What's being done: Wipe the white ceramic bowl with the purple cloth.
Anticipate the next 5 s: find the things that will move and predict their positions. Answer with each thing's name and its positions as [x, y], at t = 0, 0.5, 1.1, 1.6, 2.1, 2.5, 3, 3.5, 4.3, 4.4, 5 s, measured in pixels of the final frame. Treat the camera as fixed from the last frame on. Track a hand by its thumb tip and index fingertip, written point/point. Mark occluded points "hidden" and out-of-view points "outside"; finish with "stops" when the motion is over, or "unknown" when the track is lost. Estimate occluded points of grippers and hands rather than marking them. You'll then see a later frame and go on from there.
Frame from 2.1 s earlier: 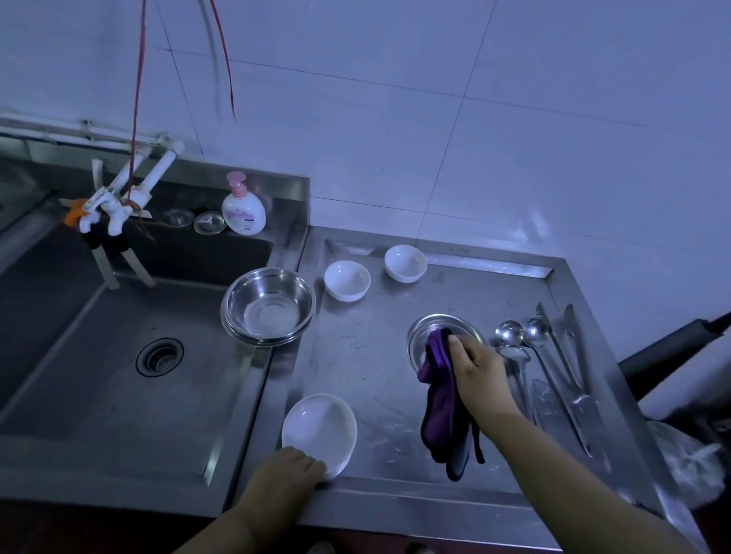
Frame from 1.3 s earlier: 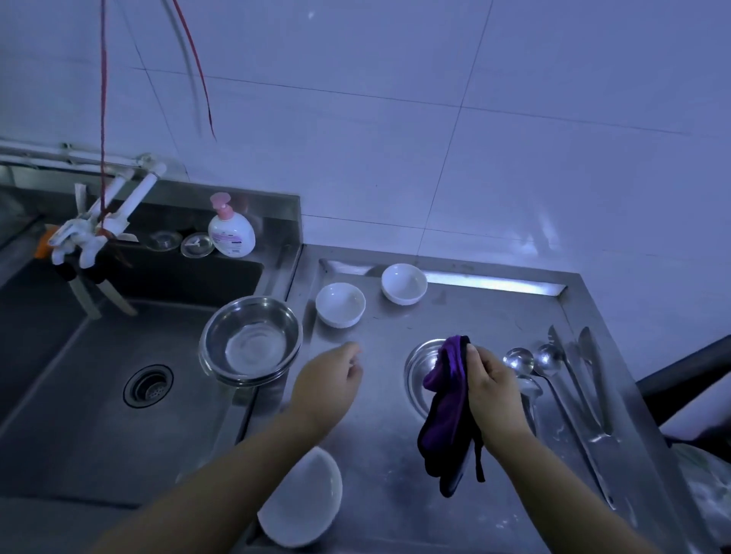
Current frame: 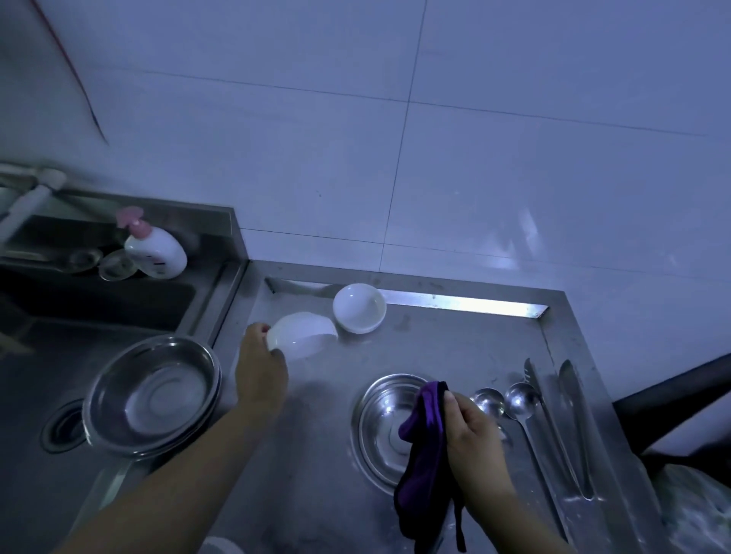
purple cloth: [425, 463] [365, 492] outside [461, 548] [543, 440] [580, 494] [543, 493] [545, 526] [538, 519] [532, 506] [527, 472]
white ceramic bowl: [303, 335] [304, 400] outside [414, 530] [575, 519] [554, 468] outside outside outside outside outside
left hand: [271, 355]/[272, 333] [264, 402]/[280, 340] [231, 525]/[273, 521] [370, 470]/[397, 482] [524, 461]/[565, 442] [495, 432]/[498, 394] [530, 515]/[542, 457] [492, 511]/[541, 471] outside/[553, 475] outside/[566, 493] [492, 507]/[561, 439]
right hand: [446, 392]/[426, 418] [417, 394]/[388, 434] [293, 547]/outside outside/[335, 513] [548, 500]/[519, 484] outside/[493, 505] [521, 536]/[494, 549] outside outside outside [508, 513]/[492, 537]

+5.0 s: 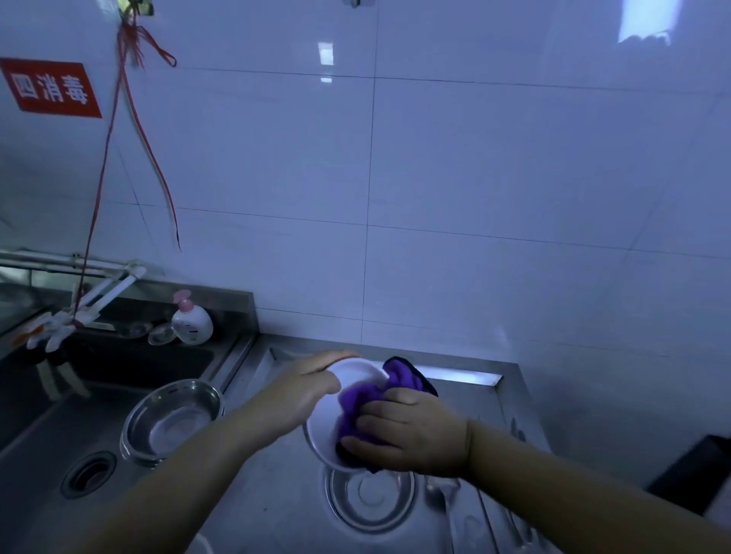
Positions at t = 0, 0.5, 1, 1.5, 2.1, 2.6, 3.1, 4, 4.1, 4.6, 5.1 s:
purple cloth: [372, 400] [372, 397] [423, 377] [393, 338] [406, 381] [421, 373] [421, 378] [411, 371] [402, 362] [445, 408] [430, 413]
white ceramic bowl: [348, 411] [361, 397] [363, 378] [363, 372] [379, 369] [378, 372] [363, 356] [374, 343] [370, 345] [396, 366] [385, 393]
left hand: [334, 389]/[371, 366] [356, 424]/[368, 384] [353, 394]/[350, 396] [385, 390]/[402, 378] [377, 378]/[388, 354] [354, 375]/[370, 357] [335, 356]/[348, 338] [355, 346]/[359, 337] [374, 354]/[385, 342] [356, 364]/[371, 351] [349, 389]/[369, 369]
right hand: [366, 428]/[346, 425] [378, 428]/[362, 415] [421, 365]/[413, 320] [388, 353]/[368, 336] [417, 336]/[402, 311] [426, 365]/[414, 349] [428, 364]/[412, 353] [388, 398]/[379, 381] [382, 385]/[362, 365] [470, 371]/[450, 343] [426, 343]/[397, 329]

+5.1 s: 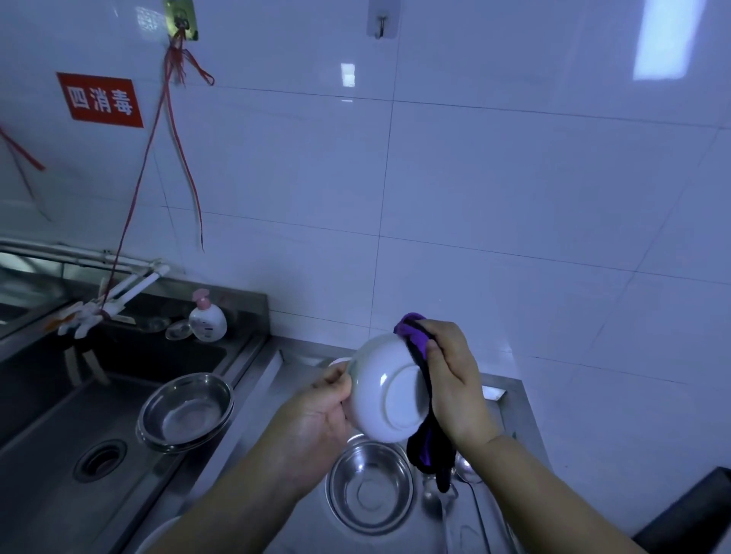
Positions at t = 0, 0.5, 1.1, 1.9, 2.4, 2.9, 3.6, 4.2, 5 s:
purple cloth: [427, 406] [356, 458] [326, 505] [364, 482] [388, 444] [392, 450] [339, 432] [343, 414] [332, 400]
white ceramic bowl: [387, 387] [310, 423] [160, 542] outside stops
white ceramic bowl: [340, 363] [340, 363] [340, 363] [340, 363] [340, 363] [343, 373] [315, 377] [294, 377] [335, 377]
left hand: [354, 378]/[373, 363] [276, 415]/[296, 412] outside [245, 513]/[251, 483] [331, 383]/[329, 392] [330, 390]/[329, 391] [294, 384]/[298, 368] [283, 374]/[278, 378] [308, 365]/[312, 372]
right hand: [426, 342]/[401, 328] [354, 388]/[342, 405] [332, 439]/[316, 451] [377, 430]/[361, 431] [411, 410]/[396, 409] [414, 427]/[399, 420] [352, 393]/[348, 382] [354, 362]/[364, 353] [296, 450]/[293, 401]

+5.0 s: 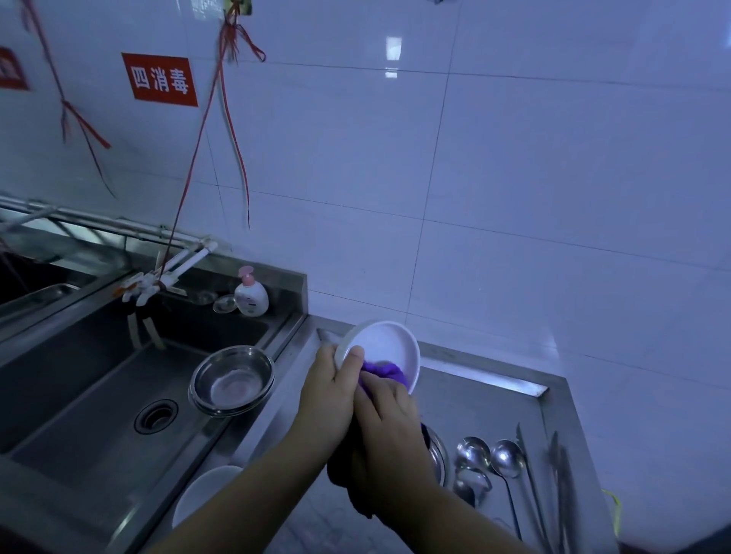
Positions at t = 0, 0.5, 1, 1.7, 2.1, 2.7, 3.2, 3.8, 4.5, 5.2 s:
purple cloth: [377, 383] [384, 409] [384, 404] [381, 407] [381, 402] [376, 416] [367, 424] [371, 390] [379, 396] [446, 484]
white ceramic bowl: [380, 360] [382, 389] [394, 375] [399, 359] [381, 392] [376, 408] [380, 363] [379, 389] [360, 414] [380, 396]
left hand: [354, 346]/[358, 353] [378, 364]/[384, 361] [370, 359]/[385, 335] [371, 355]/[383, 317] [366, 379]/[392, 345] [364, 381]/[393, 354] [353, 352]/[366, 314] [370, 352]/[387, 332] [367, 366]/[393, 364] [376, 359]/[392, 333]
right hand: [341, 427]/[339, 379] [379, 429]/[372, 406] [372, 421]/[368, 398] [368, 407]/[367, 375] [382, 420]/[365, 407] [381, 431]/[365, 422] [357, 414]/[347, 379] [389, 414]/[356, 363] [387, 425]/[354, 397] [399, 441]/[398, 427]

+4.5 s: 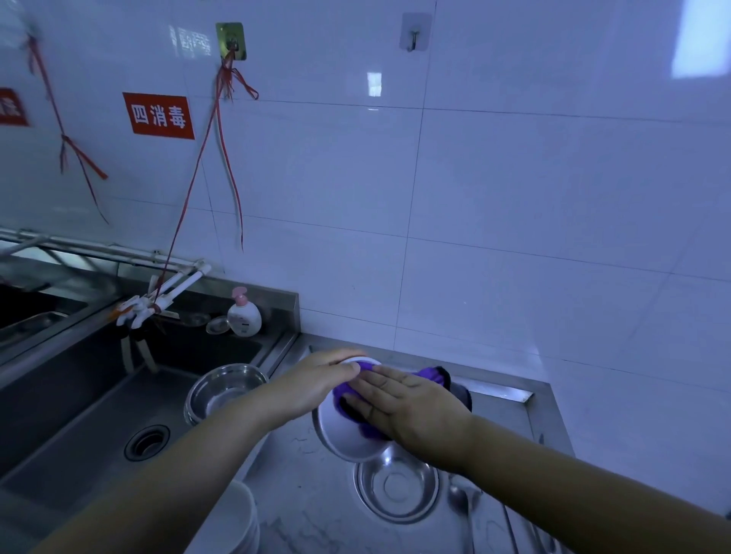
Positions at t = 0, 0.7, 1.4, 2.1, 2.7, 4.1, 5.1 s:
purple cloth: [371, 394] [433, 467] [428, 384] [439, 390] [425, 363] [407, 348] [442, 370]
white ceramic bowl: [354, 409] [372, 392] [396, 365] [417, 356] [395, 329] [387, 323] [397, 333]
left hand: [360, 365]/[382, 363] [367, 357]/[381, 335] [391, 367]/[398, 357] [400, 363]/[413, 347] [370, 326]/[385, 312] [386, 325]/[393, 316] [375, 326]/[388, 315]
right hand: [380, 421]/[349, 396] [391, 432]/[389, 419] [429, 332]/[414, 305] [444, 315]/[426, 307] [420, 358]/[418, 328] [407, 348]/[385, 331] [457, 329]/[435, 300]

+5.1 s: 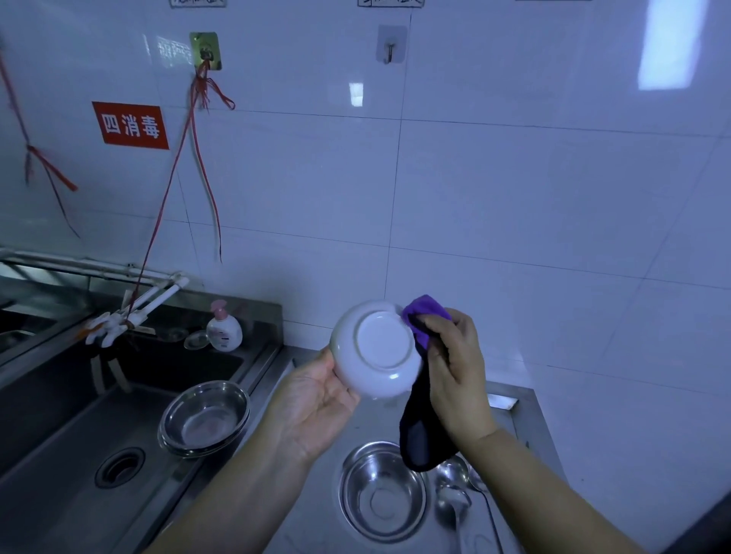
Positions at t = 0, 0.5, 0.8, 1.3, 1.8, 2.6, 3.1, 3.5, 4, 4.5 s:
purple cloth: [423, 386] [414, 407] [419, 387] [411, 411] [398, 442] [389, 435] [386, 454] [373, 518] outside outside
white ceramic bowl: [376, 350] [371, 345] [378, 363] [364, 384] [351, 375] [369, 402] [337, 439] [214, 507] [182, 543] [152, 544]
left hand: [353, 343]/[367, 331] [339, 338]/[353, 323] [344, 354]/[355, 350] [345, 361]/[348, 372] [337, 354]/[355, 354] [337, 394]/[346, 391] [312, 414]/[315, 422] [180, 510]/[177, 521] [140, 544]/outside [209, 528]/[209, 491]
right hand: [436, 343]/[413, 315] [434, 369]/[419, 349] [431, 341]/[413, 318] [403, 354]/[380, 337] [376, 375]/[379, 347] [372, 442]/[358, 444] [384, 487]/[370, 469] [361, 487]/[352, 465] [346, 531]/[336, 502] [286, 535]/[288, 480]

